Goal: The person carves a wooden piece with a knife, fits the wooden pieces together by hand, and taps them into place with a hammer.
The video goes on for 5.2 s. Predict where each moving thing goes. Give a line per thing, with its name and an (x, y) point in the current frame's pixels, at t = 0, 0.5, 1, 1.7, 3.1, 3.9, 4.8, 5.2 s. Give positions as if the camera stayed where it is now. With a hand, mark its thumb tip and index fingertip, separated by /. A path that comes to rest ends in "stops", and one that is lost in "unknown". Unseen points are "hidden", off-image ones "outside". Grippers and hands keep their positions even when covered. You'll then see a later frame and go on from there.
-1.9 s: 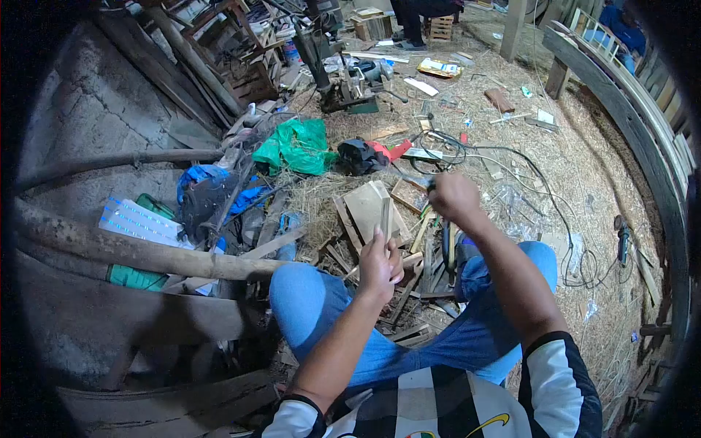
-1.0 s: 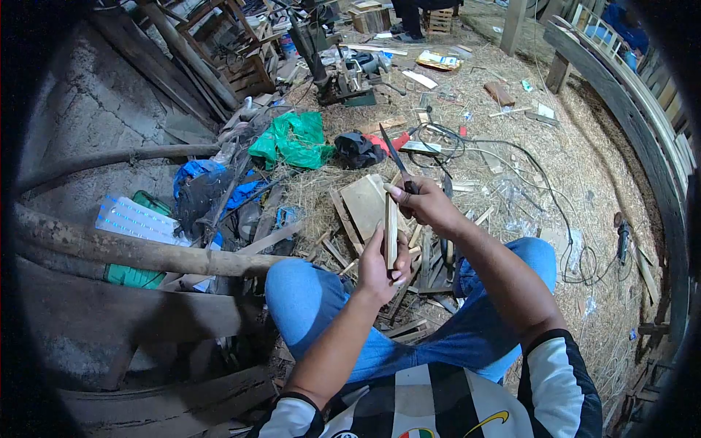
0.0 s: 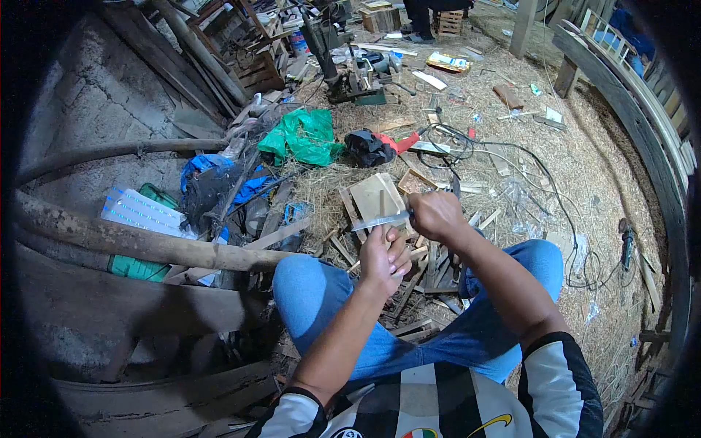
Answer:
knife with dark handle: (387, 219) (384, 223) (420, 179) (423, 149) (433, 168) (400, 204) (431, 176) (422, 172)
long flat wooden piece: (386, 220) (390, 223) (381, 221) (401, 235) (388, 221) (390, 220) (396, 221) (403, 226)
left hand: (380, 219)/(392, 238) (385, 221)/(398, 242) (372, 218)/(392, 240) (370, 205)/(411, 212) (375, 219)/(396, 238) (381, 215)/(398, 240) (387, 219)/(402, 245) (390, 219)/(413, 227)
right hand: (416, 210)/(420, 211) (412, 220)/(416, 218) (437, 187)/(442, 190) (409, 189)/(419, 201) (448, 180)/(451, 183) (429, 204)/(433, 204) (444, 193)/(447, 195) (441, 186)/(444, 187)

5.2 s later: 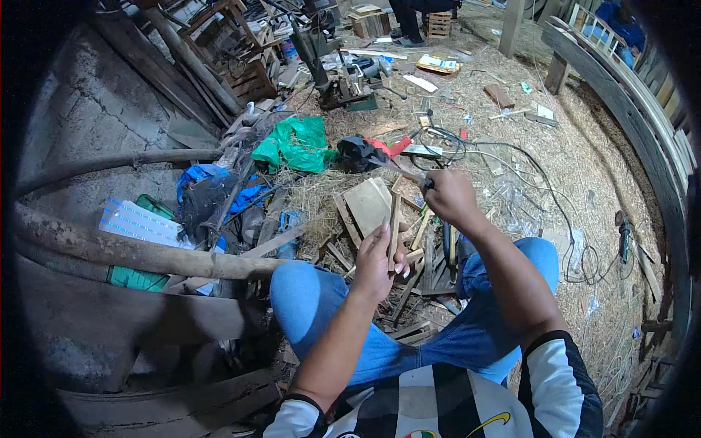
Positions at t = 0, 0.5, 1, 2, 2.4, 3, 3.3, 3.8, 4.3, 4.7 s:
knife with dark handle: (412, 175) (378, 219) (402, 180) (378, 225) (383, 220) (381, 218) (378, 227) (419, 188) (392, 178) (420, 150)
long flat wooden piece: (394, 229) (384, 228) (390, 229) (382, 231) (381, 231) (379, 233) (382, 235) (385, 233) (350, 219) (382, 221)
left hand: (381, 222)/(404, 230) (373, 222)/(390, 242) (377, 224)/(397, 241) (369, 222)/(391, 230) (368, 223)/(388, 235) (367, 223)/(387, 230) (375, 225)/(392, 237) (372, 221)/(394, 236) (335, 214)/(348, 220) (344, 217)/(377, 215)
right hand: (431, 189)/(434, 189) (408, 219)/(412, 214) (433, 192)/(436, 192) (409, 224)/(410, 217) (412, 214)/(417, 213) (409, 217)/(413, 212) (404, 224)/(409, 220) (425, 194)/(427, 193) (381, 208)/(382, 221) (401, 180)/(401, 195)

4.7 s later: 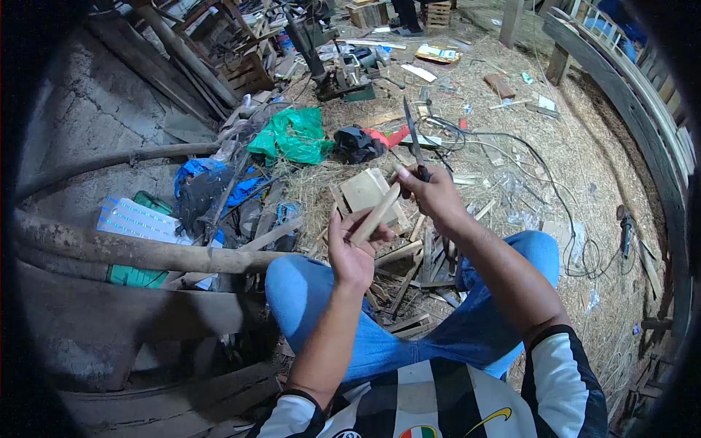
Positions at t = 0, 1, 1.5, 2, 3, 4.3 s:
knife with dark handle: (415, 140) (372, 207) (371, 219) (412, 164) (374, 209) (391, 187)
left hand: (336, 211)/(370, 209) (365, 218)/(380, 234) (364, 219)/(380, 236) (370, 221)/(385, 244) (358, 218)/(387, 222) (368, 216)/(383, 232)
right hand: (395, 172)/(395, 188) (403, 202)/(408, 202) (398, 214)/(404, 208) (434, 175)/(438, 178) (405, 208)/(407, 202) (415, 189)/(418, 184)

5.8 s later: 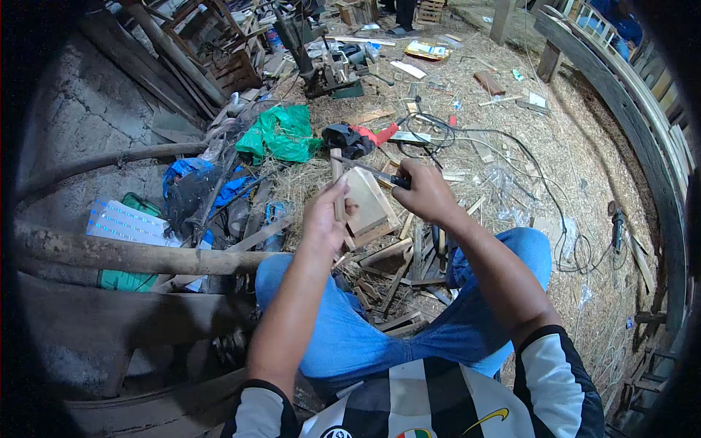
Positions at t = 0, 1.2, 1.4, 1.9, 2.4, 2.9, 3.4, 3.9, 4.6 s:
knife with dark handle: (378, 173) (385, 166) (393, 171) (435, 194) stops
long flat wooden piece: (338, 186) (292, 161) (288, 163) (303, 157) (306, 147) (285, 154) (282, 158) (277, 157) (283, 156)
left hand: (342, 180)/(344, 181) (298, 164)/(294, 165) (295, 168)/(288, 169) (310, 158)/(303, 159) (315, 148)/(311, 151) (291, 154)/(287, 157) (289, 163)/(285, 161) (284, 162)/(281, 159) (290, 157)/(287, 158)
right hand: (400, 187)/(407, 178) (370, 182)/(382, 182) (374, 183)/(389, 187) (384, 195)/(394, 197) (378, 196)/(380, 193) (352, 203)/(355, 198) (348, 278)/(344, 274) (350, 288)/(354, 285) (360, 290)/(362, 286)

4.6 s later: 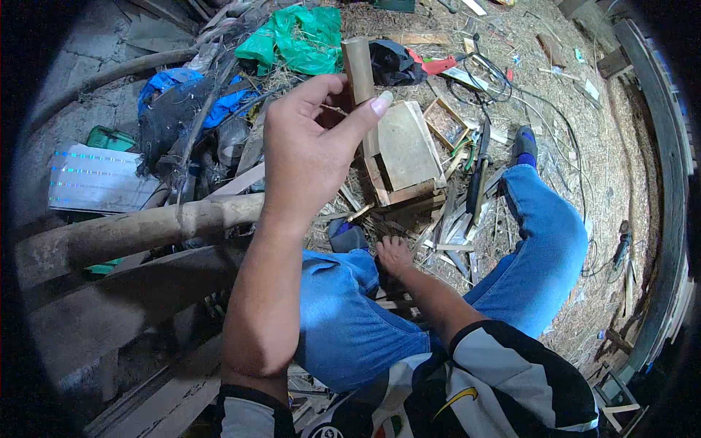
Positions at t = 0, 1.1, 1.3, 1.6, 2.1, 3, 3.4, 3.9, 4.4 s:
long flat wooden piece: (363, 93) (380, 109) (383, 120) (411, 128) (414, 127) (415, 119) (409, 120) (444, 124) (454, 143)
small wooden slat: hidden hidden (403, 234) (429, 169) (417, 164) (432, 162) (436, 150) (497, 111) (511, 137)
small notched wooden slat: hidden hidden (415, 255) (450, 196) (444, 185) (440, 183) (453, 189) stops
left hand: (383, 102)/(367, 99) (398, 119)/(383, 116) (401, 127)/(385, 126) (428, 133)/(414, 131) (428, 131)/(419, 129) (435, 130)/(418, 118) (417, 101)/(408, 109) (467, 139)/(447, 119) (475, 147)/(462, 120)
right hand: (382, 251)/(385, 246) (388, 249)/(391, 249) (399, 231)/(405, 222) (446, 166)/(447, 179) (439, 160)/(440, 163) (435, 174)/(445, 162) (450, 146)/(445, 156) (539, 90)/(513, 120) (532, 152)/(512, 132)

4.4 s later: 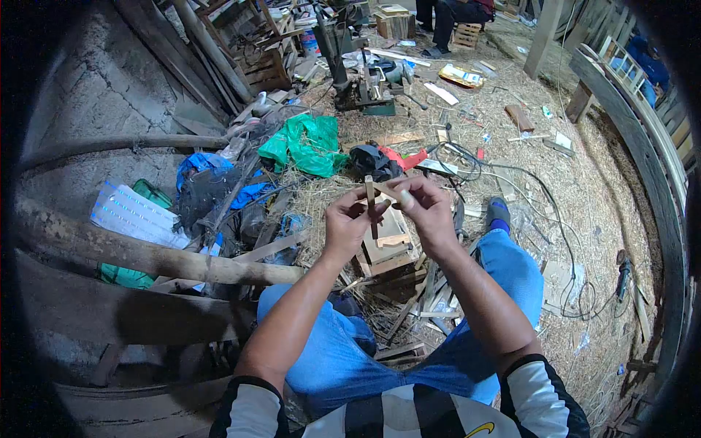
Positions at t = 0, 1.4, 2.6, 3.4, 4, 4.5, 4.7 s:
long flat wooden piece: (371, 206) (394, 198) (393, 203) (391, 203) (387, 208) (385, 201) (386, 202)
small wooden slat: (389, 192) (377, 207) (378, 208) (375, 212) (371, 211) (370, 205) (371, 205)
left hand: (383, 205)/(378, 192) (380, 211)/(383, 195) (382, 215)/(381, 200) (384, 215)/(383, 198) (378, 221)/(378, 204) (380, 207)/(383, 192) (378, 207)/(385, 197)
right hand: (399, 195)/(396, 189) (398, 246)/(397, 175) (407, 246)/(395, 182) (401, 245)/(391, 187) (394, 248)/(386, 194) (383, 229)/(388, 189) (381, 226)/(387, 193)

